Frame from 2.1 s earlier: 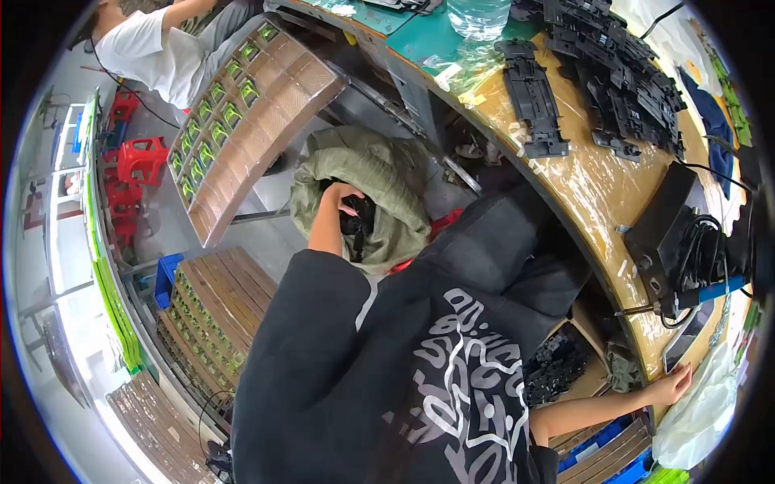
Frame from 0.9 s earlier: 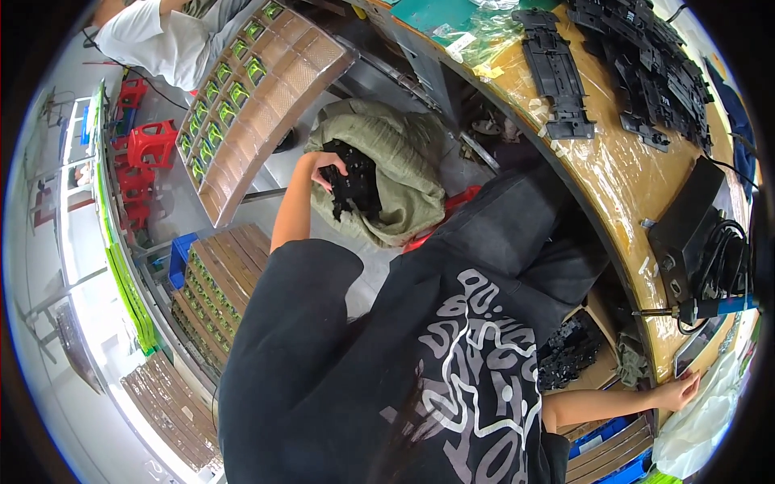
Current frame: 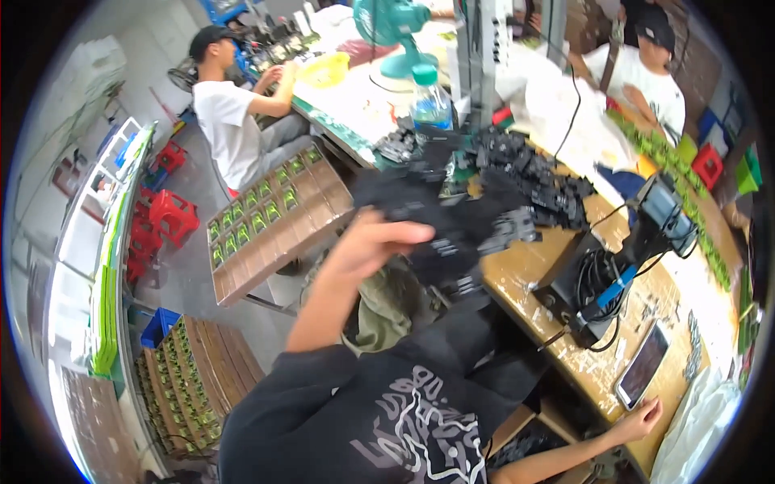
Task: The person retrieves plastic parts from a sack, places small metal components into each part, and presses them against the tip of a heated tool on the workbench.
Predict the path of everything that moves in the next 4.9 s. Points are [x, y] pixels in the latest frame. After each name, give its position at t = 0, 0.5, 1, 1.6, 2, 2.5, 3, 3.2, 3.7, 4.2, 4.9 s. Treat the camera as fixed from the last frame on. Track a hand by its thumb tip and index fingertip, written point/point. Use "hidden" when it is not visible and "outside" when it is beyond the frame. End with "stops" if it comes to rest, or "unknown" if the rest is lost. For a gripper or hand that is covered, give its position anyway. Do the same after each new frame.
bunch of black plastic chassis parts: [438, 220] [530, 144] [524, 141] hidden hidden hidden hidden hidden hidden hidden hidden
bunch of black plastic chassis parts: hidden hidden hidden hidden hidden hidden hidden hidden [358, 326] [354, 328] [344, 305]
left hand: [421, 233]/[422, 209] [537, 133]/[527, 135] [535, 119]/[512, 130] [428, 198]/[450, 194] [359, 316]/[359, 320] [362, 294]/[347, 280] [369, 314]/[360, 304] [368, 312]/[361, 306] [368, 311]/[361, 308] [364, 313]/[359, 309] [337, 293]/[337, 292]
right hand: [656, 400]/[656, 397] [655, 392]/[654, 389] [657, 391]/[656, 388] [658, 351]/[657, 352] [644, 288]/[645, 290] unknown

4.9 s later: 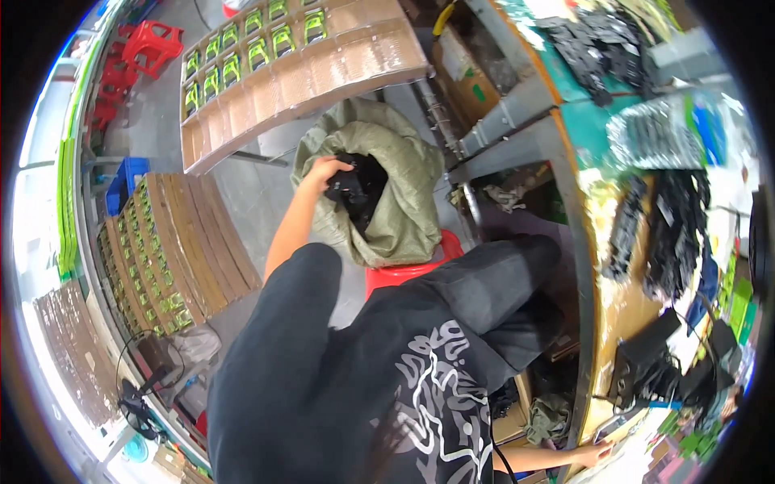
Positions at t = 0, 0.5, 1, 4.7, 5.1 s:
bunch of black plastic chassis parts: [354, 185] [410, 218] [713, 196] hidden hidden
black plastic chassis plate: hidden hidden hidden [619, 383] [618, 322]
left hand: [348, 169]/[346, 165] [398, 199]/[408, 168] [724, 209]/[722, 173] [647, 369]/[641, 358] [648, 300]/[641, 294]
right hand: [613, 439]/[611, 437] [609, 436]/[606, 433] [608, 434]/[606, 430] [643, 399]/[646, 398] [648, 397]/[655, 392]

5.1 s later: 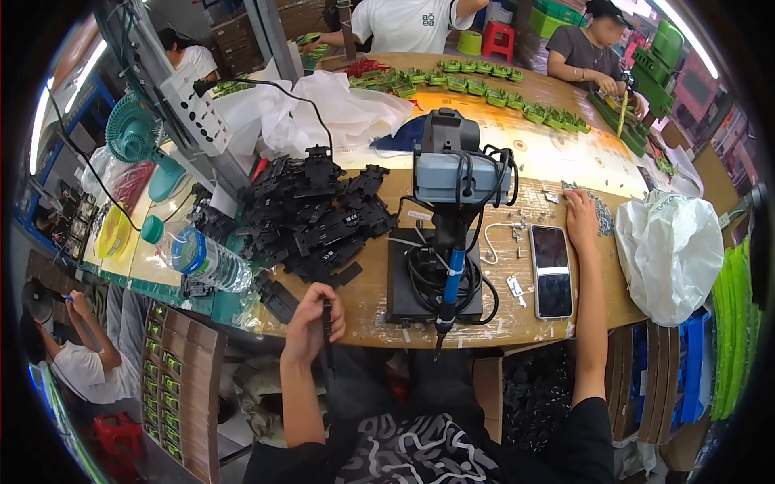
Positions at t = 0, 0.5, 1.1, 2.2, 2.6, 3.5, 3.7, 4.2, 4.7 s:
black plastic chassis plate: [327, 339] [324, 338] [329, 335] [394, 328] [422, 345] [437, 363] [440, 375] [433, 417] [414, 440]
small silver metal component: hidden hidden hidden [561, 320] [501, 329] [505, 331] [502, 346] [494, 396] hidden
left hand: [315, 307]/[327, 300] [315, 309]/[326, 300] [331, 307]/[332, 295] [346, 335]/[325, 321] [380, 359]/[354, 332] [398, 388]/[364, 373] [401, 400]/[366, 386] [429, 405]/[449, 404] [436, 413]/[457, 422]
right hand: [572, 206]/[568, 195] [573, 209]/[575, 207] [584, 218]/[587, 218] [562, 319]/[576, 317] [496, 338]/[519, 327] [508, 333]/[521, 327] [504, 345]/[510, 331] [499, 400]/[497, 387] [466, 423]/[466, 415]

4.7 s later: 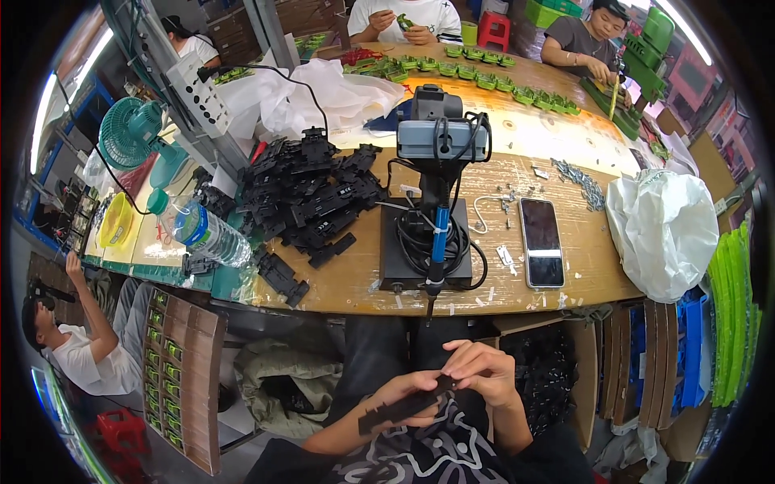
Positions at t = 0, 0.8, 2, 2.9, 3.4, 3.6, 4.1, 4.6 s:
black plastic chassis plate: [407, 405] [330, 307] [420, 369] stops
left hand: [429, 378]/[450, 388] [323, 290]/[315, 279] [424, 348]/[422, 338] [427, 351]/[421, 335] [431, 346]/[424, 330] [430, 348]/[423, 332] [429, 345]/[423, 330] [427, 351]/[421, 336]
right hand: [458, 387]/[459, 379] [532, 278]/[537, 268] [427, 373]/[429, 359] [426, 382]/[426, 357] [429, 380]/[430, 353] [431, 379]/[430, 354] [431, 373]/[428, 353] [428, 384]/[426, 358]

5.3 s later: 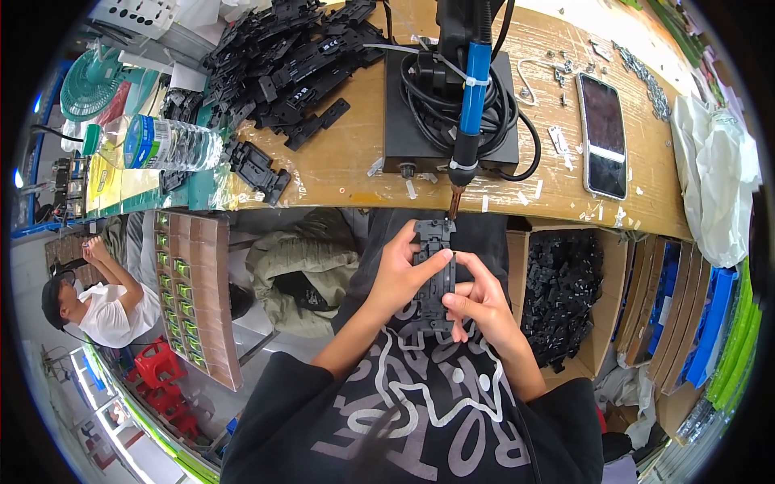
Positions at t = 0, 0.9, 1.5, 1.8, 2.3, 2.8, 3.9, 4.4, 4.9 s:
black plastic chassis plate: [435, 277] [417, 269] [409, 275] [411, 273] [461, 262] hidden hidden hidden hidden
black plastic chassis plate: [258, 171] [258, 171] [258, 171] [258, 171] [258, 171] [258, 171] [263, 176] [258, 178] [273, 178]
left hand: [447, 255]/[441, 234] [433, 244]/[427, 226] [422, 249]/[425, 236] [420, 247]/[421, 234] [378, 238]/[378, 228] [275, 125]/[245, 105] [288, 167]/[274, 153] [282, 179]/[265, 165] [300, 182]/[280, 161]
right hand: [448, 300]/[448, 261] [433, 298]/[435, 260] [424, 300]/[425, 265] [425, 297]/[424, 264] [469, 273]/[478, 249] [561, 267]/[556, 264] [601, 80]/[600, 71] [598, 71]/[598, 69] [615, 67]/[620, 61]

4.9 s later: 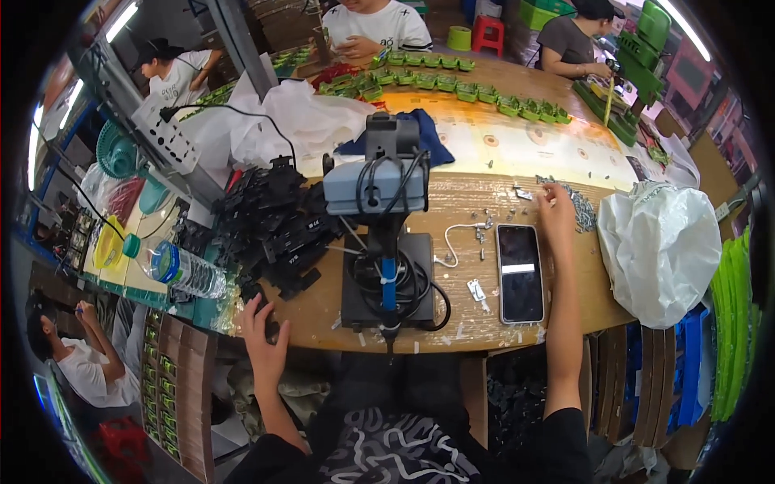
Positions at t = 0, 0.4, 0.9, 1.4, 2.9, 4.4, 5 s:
black plastic chassis plate: [263, 317] [265, 319] [258, 322] [248, 335] [290, 351] [342, 357] [370, 388]
small silver metal component: hidden hidden hidden hidden hidden [489, 350] [442, 387]
left hand: [284, 325]/[269, 307] [278, 348]/[274, 317] [261, 342]/[256, 325] [222, 346]/[209, 337] [265, 335]/[250, 326] [301, 365]/[280, 338] [337, 393]/[314, 373]
right hand: [539, 198]/[545, 190] [550, 204]/[554, 196] [559, 204]/[561, 200] [557, 206]/[558, 199] [553, 204]/[551, 196] [485, 355]/[498, 348] [441, 393]/[455, 384]

